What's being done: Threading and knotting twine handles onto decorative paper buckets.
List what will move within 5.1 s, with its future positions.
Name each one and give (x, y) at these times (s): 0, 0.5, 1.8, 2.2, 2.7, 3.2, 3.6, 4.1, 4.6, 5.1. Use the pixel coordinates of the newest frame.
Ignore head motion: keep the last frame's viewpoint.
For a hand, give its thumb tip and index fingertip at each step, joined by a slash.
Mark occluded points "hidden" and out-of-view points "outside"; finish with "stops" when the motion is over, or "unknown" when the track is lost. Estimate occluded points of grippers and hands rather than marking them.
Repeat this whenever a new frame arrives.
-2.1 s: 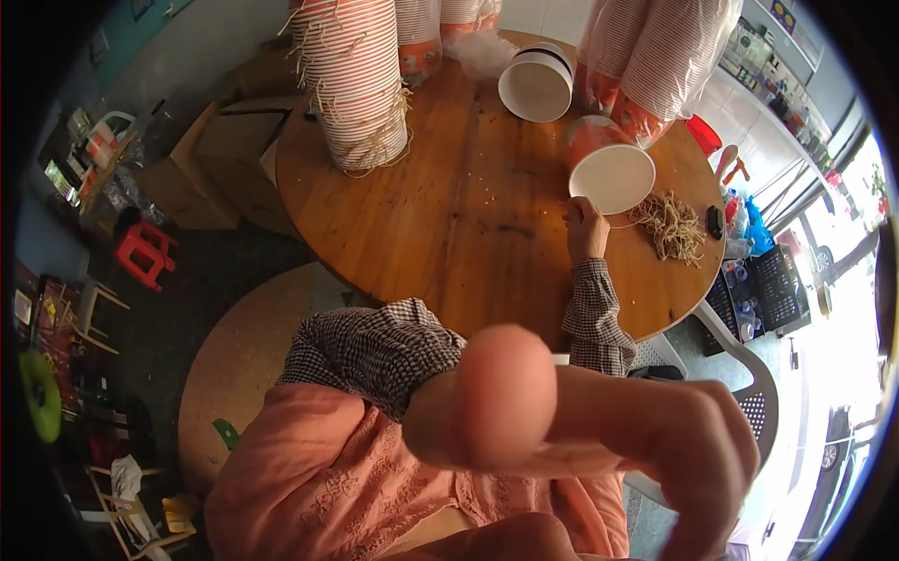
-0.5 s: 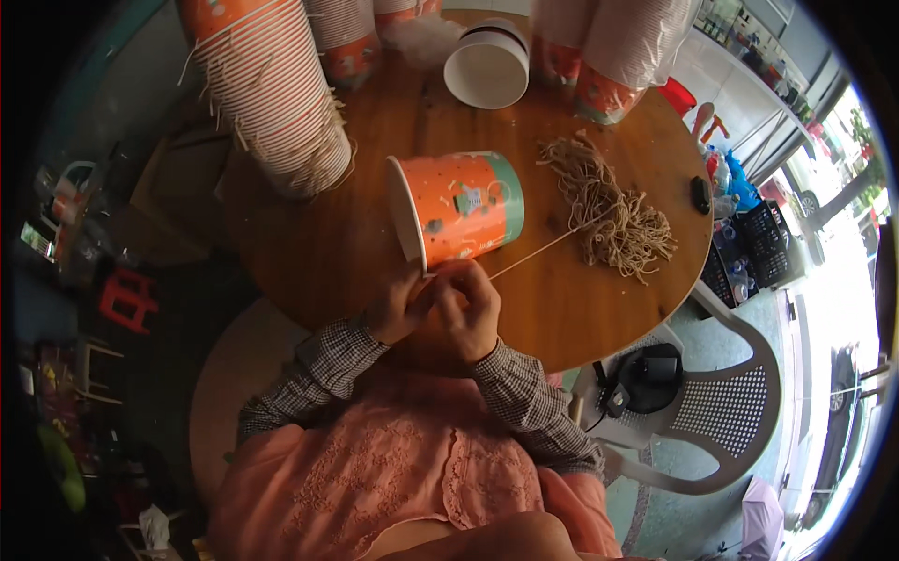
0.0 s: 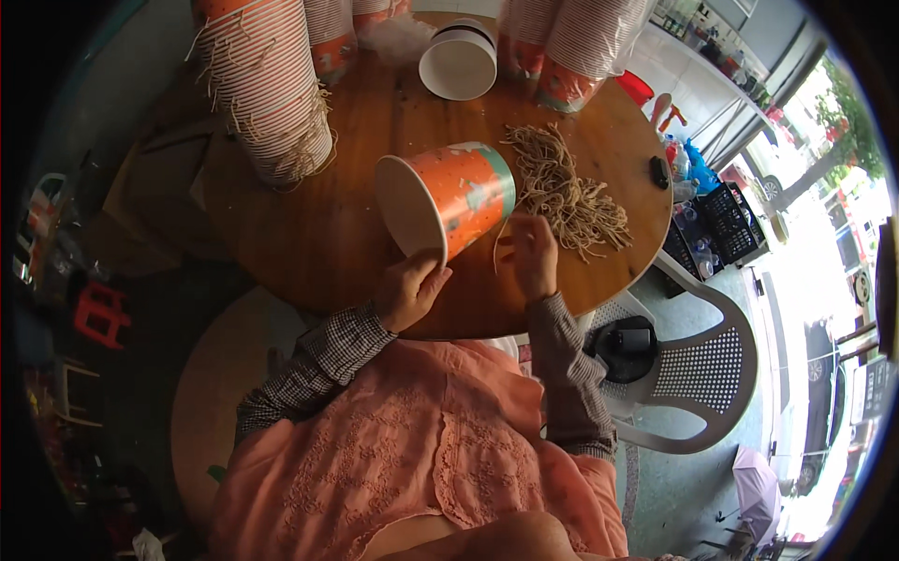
orange decorated paper bucket: (444, 199) (453, 208) (458, 208) (456, 204) (455, 203) (461, 208) (466, 207) (458, 204) (460, 209) (450, 206)
strand of tan twine: (497, 244) (574, 227) (558, 250) (559, 250) (542, 255) (539, 256) (552, 262) (546, 262) (548, 264) (552, 256)
left hand: (451, 269)/(448, 258) (470, 278)/(466, 253) (473, 282)/(469, 250) (470, 276)/(465, 252) (471, 281)/(463, 288) (463, 279)/(462, 277) (483, 279)/(475, 255) (477, 273)/(471, 249) (480, 276)/(476, 255) (470, 261)/(472, 254)
right hand: (517, 226)/(515, 222) (594, 229)/(596, 225) (490, 266)/(496, 262) (498, 270)/(502, 265) (483, 288)/(485, 281) (475, 289)/(481, 280) (515, 266)/(508, 261) (494, 264)/(496, 260) (490, 267)/(495, 262) (499, 264)/(500, 260)

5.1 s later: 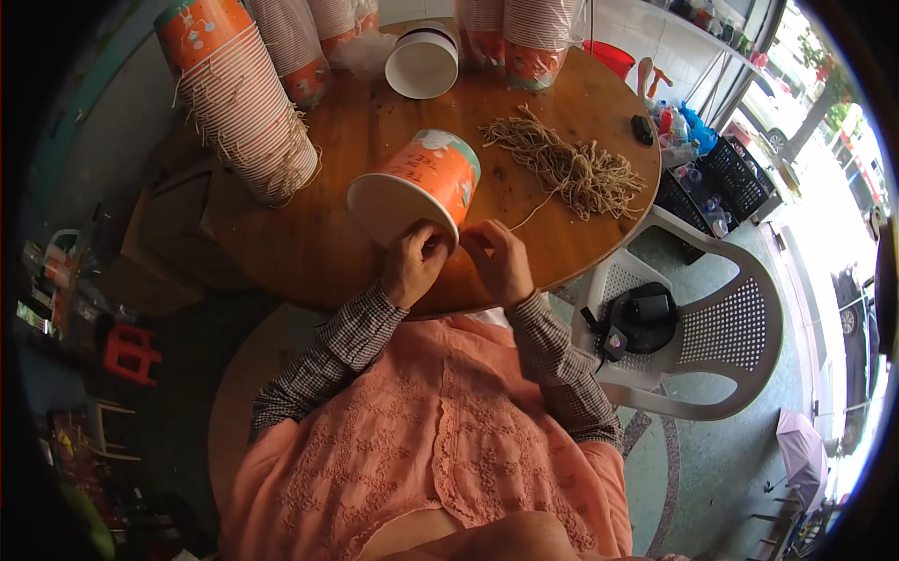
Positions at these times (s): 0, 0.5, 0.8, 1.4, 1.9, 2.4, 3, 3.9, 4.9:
orange decorated paper bucket: (416, 191) (412, 192) (404, 194) (416, 195) (459, 193) (513, 200) (460, 174) (420, 213) (424, 214)
strand of tan twine: (525, 220) (521, 197) (513, 208) (520, 246) (525, 253) (515, 273) (502, 195) (486, 227) (493, 244)
left hand: (445, 239)/(445, 233) (429, 241)/(427, 236) (425, 247)/(423, 245) (474, 268)/(479, 266) (462, 262)/(468, 263) (506, 279)/(508, 274) (484, 225)/(491, 233) (470, 195)/(479, 200) (467, 207)/(468, 203)
right hand: (474, 238)/(475, 234) (574, 163)/(576, 152) (569, 169)/(562, 154) (499, 286)/(500, 273) (504, 296)/(504, 289) (525, 275)/(526, 272) (533, 168)/(528, 160) (494, 200)/(495, 190) (507, 195)/(514, 192)

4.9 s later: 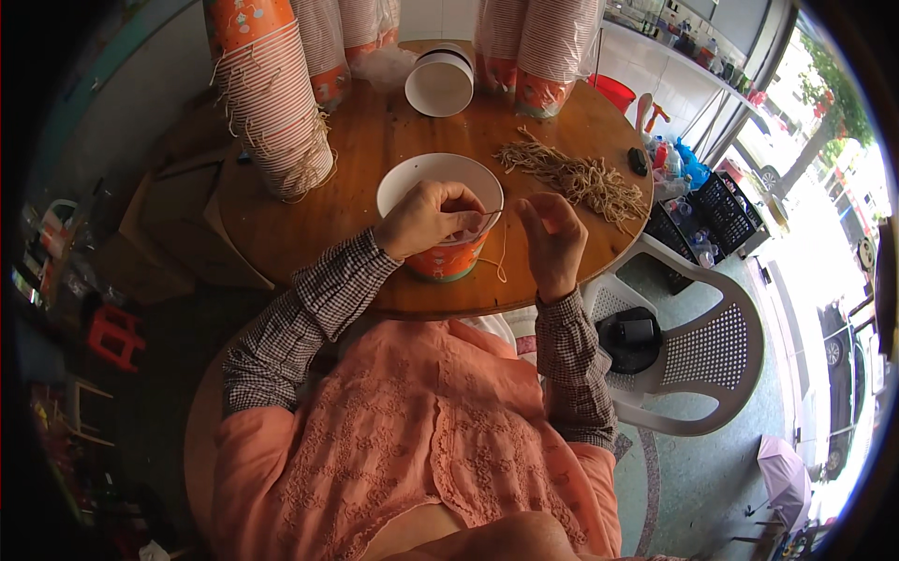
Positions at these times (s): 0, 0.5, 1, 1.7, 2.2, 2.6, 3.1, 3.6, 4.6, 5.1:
strand of tan twine: (501, 250) (498, 249) (502, 251) (480, 225) (480, 225) (480, 223) (478, 223) (490, 233) (508, 235) (534, 227)
left hand: (482, 214)/(482, 211) (488, 203)/(485, 208) (485, 210)/(489, 216) (476, 205)/(475, 204) (479, 214)/(481, 210) (478, 213)/(480, 209) (471, 203)/(483, 214) (486, 212)/(493, 220) (508, 227)/(510, 221) (486, 242)/(483, 238)
right hand: (518, 206)/(524, 204) (484, 218)/(487, 210) (486, 205)/(489, 207) (492, 219)/(494, 211) (496, 222)/(497, 213) (494, 224)/(495, 216) (488, 225)/(495, 211) (502, 221)/(504, 209) (519, 215)/(519, 208) (558, 196)/(558, 184)

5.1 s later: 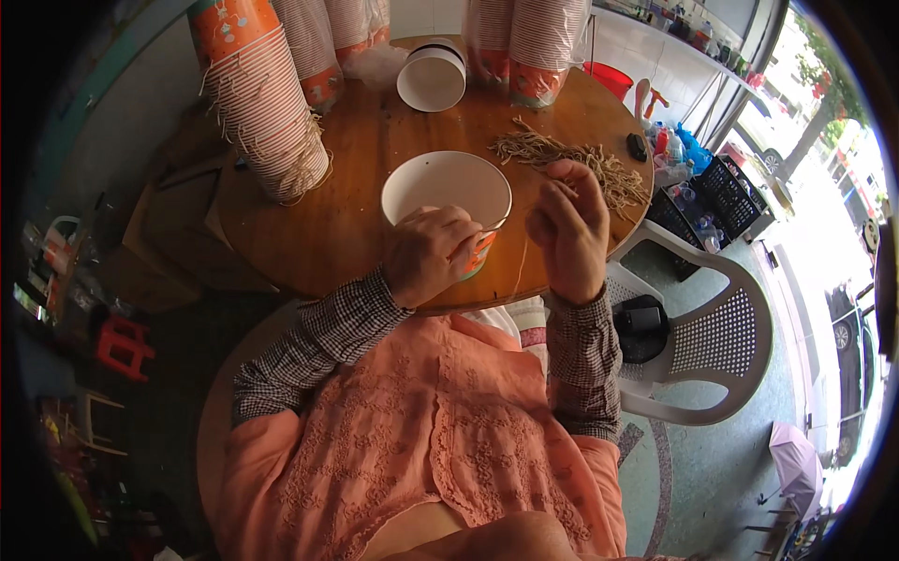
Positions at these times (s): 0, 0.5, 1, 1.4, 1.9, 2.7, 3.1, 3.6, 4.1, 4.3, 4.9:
orange decorated paper bucket: (448, 213) (460, 223) (421, 185) (414, 180) (414, 180) (414, 180) (414, 180) (414, 180) (438, 199) (423, 236) (429, 235)
strand of tan twine: (528, 217) (538, 183) (496, 179) (479, 202) (484, 213) (443, 271) (439, 264) (473, 177) (446, 142) (419, 177) (458, 189)
left hand: (481, 236)/(478, 231) (469, 247)/(465, 242) (400, 208)/(408, 196) (459, 230)/(503, 245) (480, 238)/(489, 264) (469, 269)/(450, 265) (455, 278)/(445, 267) (489, 290)/(494, 271) (432, 231)/(445, 210) (383, 268)/(393, 259) (448, 272)/(456, 247)
right hand: (551, 185)/(551, 172) (585, 135)/(586, 121) (602, 173)/(585, 152) (544, 201)/(528, 189) (553, 215)/(539, 204) (480, 271)/(475, 276) (472, 280)/(477, 280) (506, 190)/(504, 203) (627, 108)/(615, 106) (628, 169)/(619, 166) (491, 273)/(485, 270)

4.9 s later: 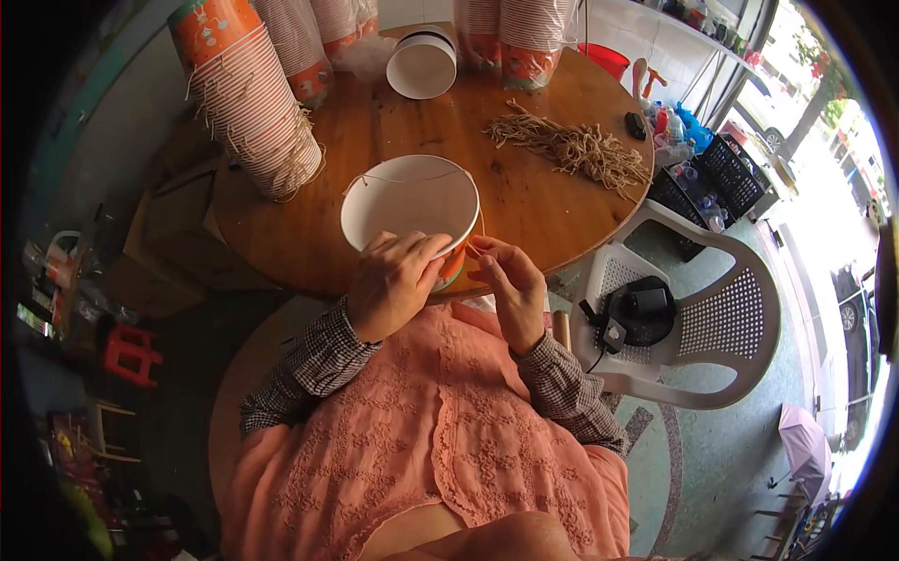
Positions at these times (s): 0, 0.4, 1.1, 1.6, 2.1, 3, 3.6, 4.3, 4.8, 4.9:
strand of tan twine: (447, 174) (448, 173) (450, 177) (442, 181) (441, 178) (424, 186) (433, 184) (424, 192) stops
left hand: (440, 259)/(447, 233) (438, 257)/(444, 240) (450, 253)/(450, 238) (448, 242)/(444, 244) (453, 242)/(456, 240) (426, 218)/(418, 203) (437, 230)/(434, 226) (431, 226)/(437, 228) (414, 209)/(421, 204) (417, 212)/(424, 202)
right hand: (486, 258)/(479, 255) (483, 256)/(475, 249) (462, 255)/(468, 251) (459, 262)/(466, 255) (466, 258)/(470, 252) (450, 219)/(446, 209) (450, 211)/(452, 210) (456, 222)/(453, 210) (459, 211)/(458, 204) (444, 221)/(443, 212)

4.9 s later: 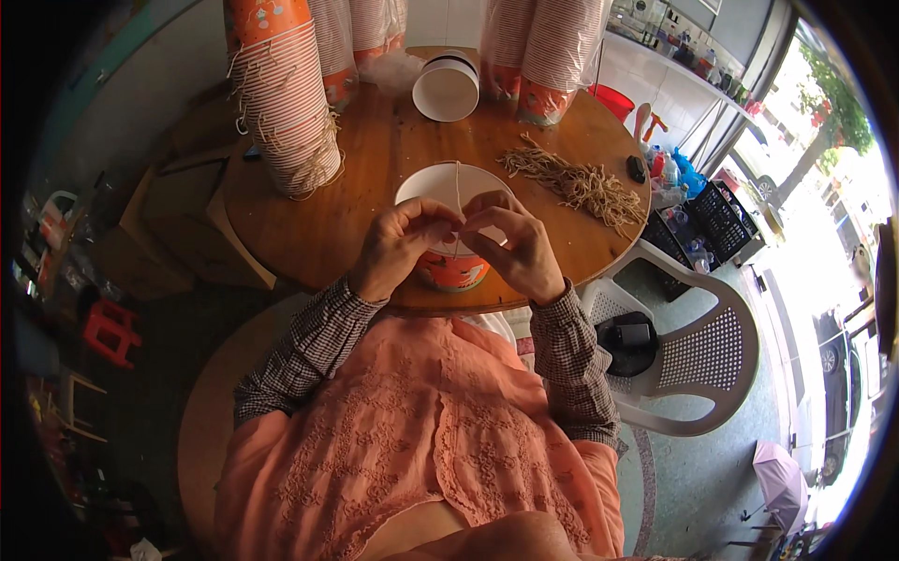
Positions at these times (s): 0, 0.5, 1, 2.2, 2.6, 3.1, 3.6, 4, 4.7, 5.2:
orange decorated paper bucket: (455, 226) (455, 226) (461, 229) (458, 230) (463, 231) (465, 232) (465, 232) (465, 231) (479, 236) (478, 223)
strand of tan twine: (459, 203) (466, 199) (467, 206) (459, 203) (468, 207) (471, 208) (471, 213) (467, 200) (491, 200) (498, 198)
left hand: (448, 226)/(454, 217) (459, 230)/(461, 215) (449, 227)/(448, 215) (451, 226)/(460, 230) (458, 235)/(463, 234) (464, 249)/(460, 238) (446, 264)/(449, 257) (459, 249)/(461, 243) (456, 250)/(451, 246) (451, 248)/(445, 245)
right hand: (472, 237)/(473, 229) (471, 229)/(467, 220) (468, 239)/(465, 231) (463, 245)/(466, 228) (472, 237)/(470, 230) (480, 234)/(478, 228) (486, 228)/(485, 223) (481, 229)/(479, 223) (479, 231)/(476, 223) (530, 187)/(535, 183)

